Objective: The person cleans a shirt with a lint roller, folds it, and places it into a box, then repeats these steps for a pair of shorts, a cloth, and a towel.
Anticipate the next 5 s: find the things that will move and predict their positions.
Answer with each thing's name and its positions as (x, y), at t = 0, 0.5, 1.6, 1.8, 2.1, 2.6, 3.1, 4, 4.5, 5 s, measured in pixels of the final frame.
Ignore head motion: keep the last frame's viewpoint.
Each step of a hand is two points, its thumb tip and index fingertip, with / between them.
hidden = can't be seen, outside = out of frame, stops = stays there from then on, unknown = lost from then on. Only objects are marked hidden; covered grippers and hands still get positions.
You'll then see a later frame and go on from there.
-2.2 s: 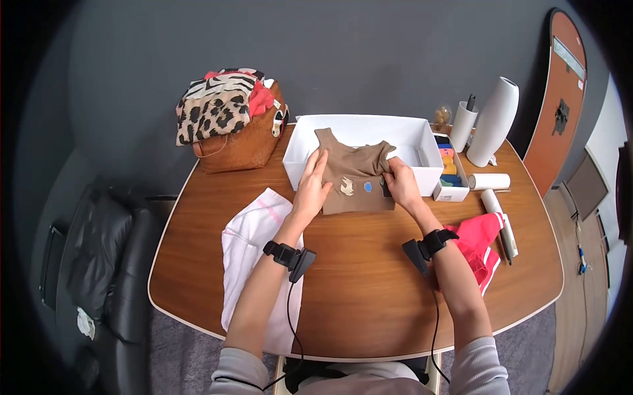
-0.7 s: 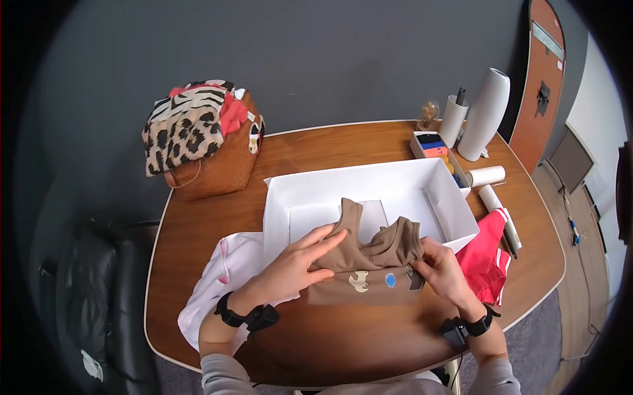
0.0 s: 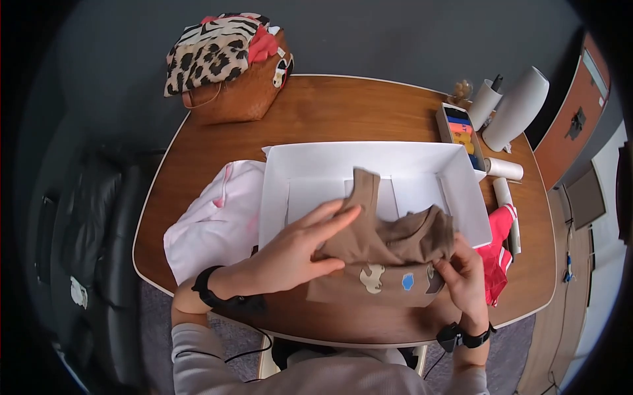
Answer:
brown sleeveless shirt: (378, 251) (344, 202) (338, 224) (340, 225) (339, 219) (345, 124) stops
white storage box: (374, 197) (369, 207) (369, 207) (369, 207) (369, 207) (382, 202) (378, 116) (376, 134) stops
white and pink towel: (218, 222) (218, 222) (218, 222) (218, 222) (218, 222) (218, 222) (218, 222) (250, 215) (255, 259) (254, 250)
left hand: (337, 264)/(360, 205) (301, 217)/(306, 169) (294, 258)/(317, 205) (284, 248)/(315, 204) (290, 232)/(313, 188) (283, 214)/(279, 195) (283, 112)/(276, 107) (249, 221)/(239, 173) (234, 247)/(236, 219) (217, 222)/(226, 205)
right hand: (433, 261)/(434, 249) (386, 192)/(373, 177) (388, 234)/(385, 202) (387, 235)/(364, 191) (399, 202)/(397, 173) (484, 213)/(486, 214) (471, 133)/(470, 134) (482, 167)/(490, 156) (499, 222)/(504, 213) (483, 206)/(491, 186)

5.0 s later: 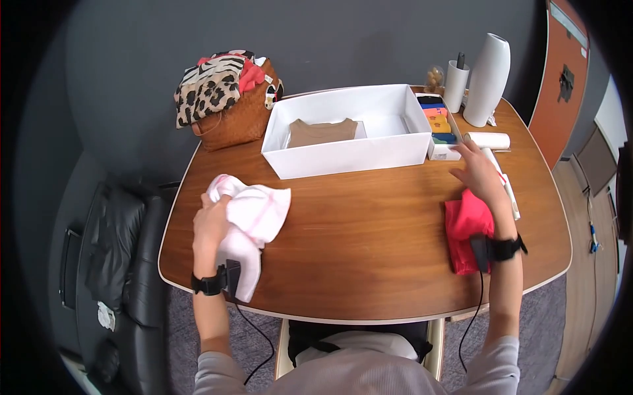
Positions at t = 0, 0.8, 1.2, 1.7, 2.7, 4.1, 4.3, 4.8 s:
red shorts with white stripes: (467, 229) (467, 229) (470, 229) (433, 233) (357, 236) (388, 233) stops
left hand: (223, 215)/(230, 202) (232, 208)/(230, 186) (256, 225)/(246, 207) (314, 219)/(296, 189) (335, 201)/(370, 189) (334, 234)/(341, 203) (337, 230)/(337, 199) (328, 245)/(339, 203)
right hand: (452, 170)/(454, 149) (413, 140)/(423, 131) (471, 183)/(483, 169) (433, 226)/(442, 208) (396, 226)/(393, 190) (456, 198)/(455, 191) (460, 187)/(462, 184) (455, 201)/(449, 200)

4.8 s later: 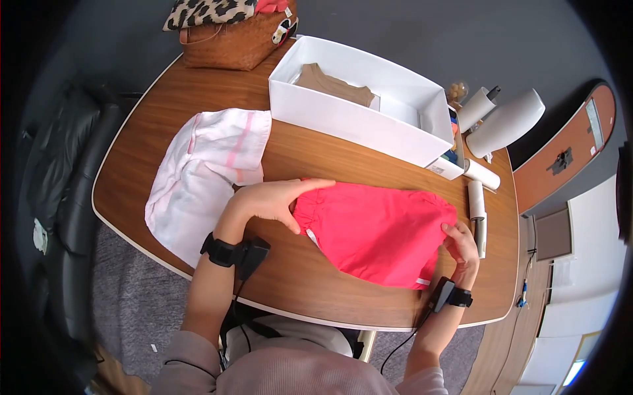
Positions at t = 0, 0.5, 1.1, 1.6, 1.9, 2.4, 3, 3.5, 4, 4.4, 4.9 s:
red shorts with white stripes: (374, 232) (376, 231) (359, 208) (351, 232) (358, 238) (356, 239) (357, 241) (364, 245) (364, 242) (357, 241) (357, 241)
left hand: (300, 226)/(329, 182) (308, 167)/(310, 167) (305, 196)/(314, 155) (316, 244)/(337, 199) (297, 262)/(357, 239) (319, 197)/(352, 204) (315, 240)/(344, 189) (354, 180)/(364, 166) (358, 167)/(358, 159) (360, 177)/(366, 159) (293, 240)/(337, 208)
right hand: (445, 223)/(437, 219) (474, 216)/(462, 208) (404, 250)/(407, 223) (398, 234)/(395, 218) (405, 220)/(417, 198) (406, 262)/(415, 221) (393, 258)/(406, 207) (414, 204)/(418, 185) (418, 200)/(422, 192) (425, 190)/(432, 180) (475, 225)/(486, 222)

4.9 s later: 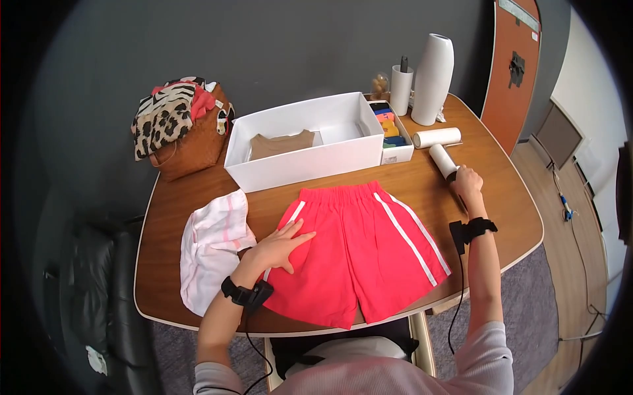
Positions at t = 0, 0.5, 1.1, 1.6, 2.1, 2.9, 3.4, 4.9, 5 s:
large white-handled lint roller: (437, 137) (437, 137) (464, 86) (320, 211) (333, 219) (387, 211) (403, 208) (386, 223) (393, 221)
left hand: (293, 273)/(314, 234) (306, 273)/(315, 232) stops
right hand: (453, 182)/(462, 174) (462, 175)/(469, 179) (484, 152)/(490, 156) (388, 216)/(393, 204) (395, 218)/(397, 205) (442, 202)/(443, 190) (456, 196)/(458, 188) (437, 203)/(441, 192) (443, 202)/(447, 191)

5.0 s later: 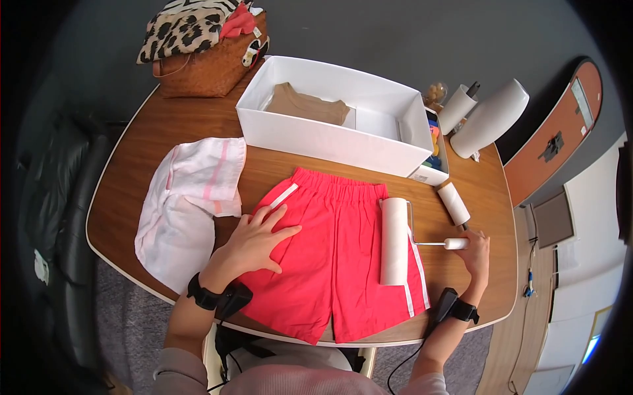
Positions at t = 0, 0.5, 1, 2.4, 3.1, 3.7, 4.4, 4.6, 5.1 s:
large white-handled lint roller: (394, 241) (427, 242) (327, 219) (362, 212) (416, 230) (362, 228) (387, 232) (417, 234) (430, 211)
left hand: (276, 271)/(298, 228) (276, 271)/(298, 228) (277, 271)/(297, 226) (277, 272)/(297, 226) (277, 272)/(298, 226) (300, 286)/(313, 239) (319, 230)/(328, 195) (305, 232)/(318, 194) (304, 236)/(297, 210)
right hand: (452, 247)/(462, 239) (476, 254)/(484, 247) (408, 241)/(416, 229) (432, 239)/(441, 227) (468, 254)/(474, 244) (439, 245)/(448, 234) (455, 247)/(458, 236) (478, 252)/(482, 243) (483, 242)/(490, 240)

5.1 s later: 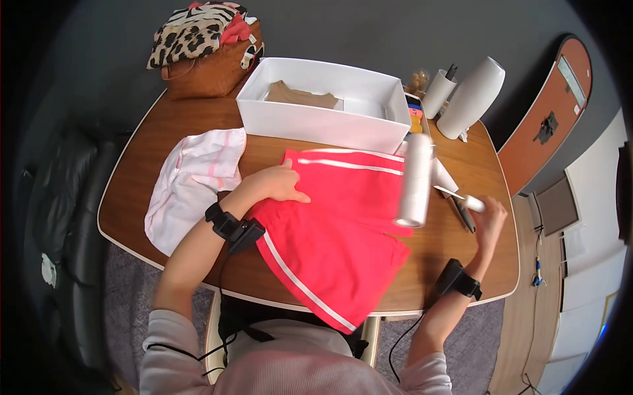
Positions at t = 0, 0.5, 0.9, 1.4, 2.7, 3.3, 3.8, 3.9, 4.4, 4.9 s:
red shorts with white stripes: (336, 229) (339, 240) (340, 245) stops
large white-handled lint roller: (415, 181) (310, 195) (361, 202) (422, 215) (396, 207) (439, 205) (305, 199) (306, 200) (351, 199) (415, 202)
left hand: (298, 205)/(291, 185) (281, 223)/(293, 179) (279, 228)/(289, 179) (276, 228)/(287, 180) (276, 228)/(291, 182) (276, 230)/(291, 182) (278, 230)/(284, 165) (277, 231)/(284, 167) (277, 231)/(285, 169) (276, 231)/(296, 180)
right hand: (471, 207)/(478, 204) (392, 201)/(393, 188) (428, 211)/(429, 197) (481, 220)/(483, 215) (455, 207)/(458, 200) (492, 218)/(495, 213) (398, 182)/(393, 175) (396, 180)/(391, 174) (431, 178)/(430, 177) (485, 190)/(484, 190)

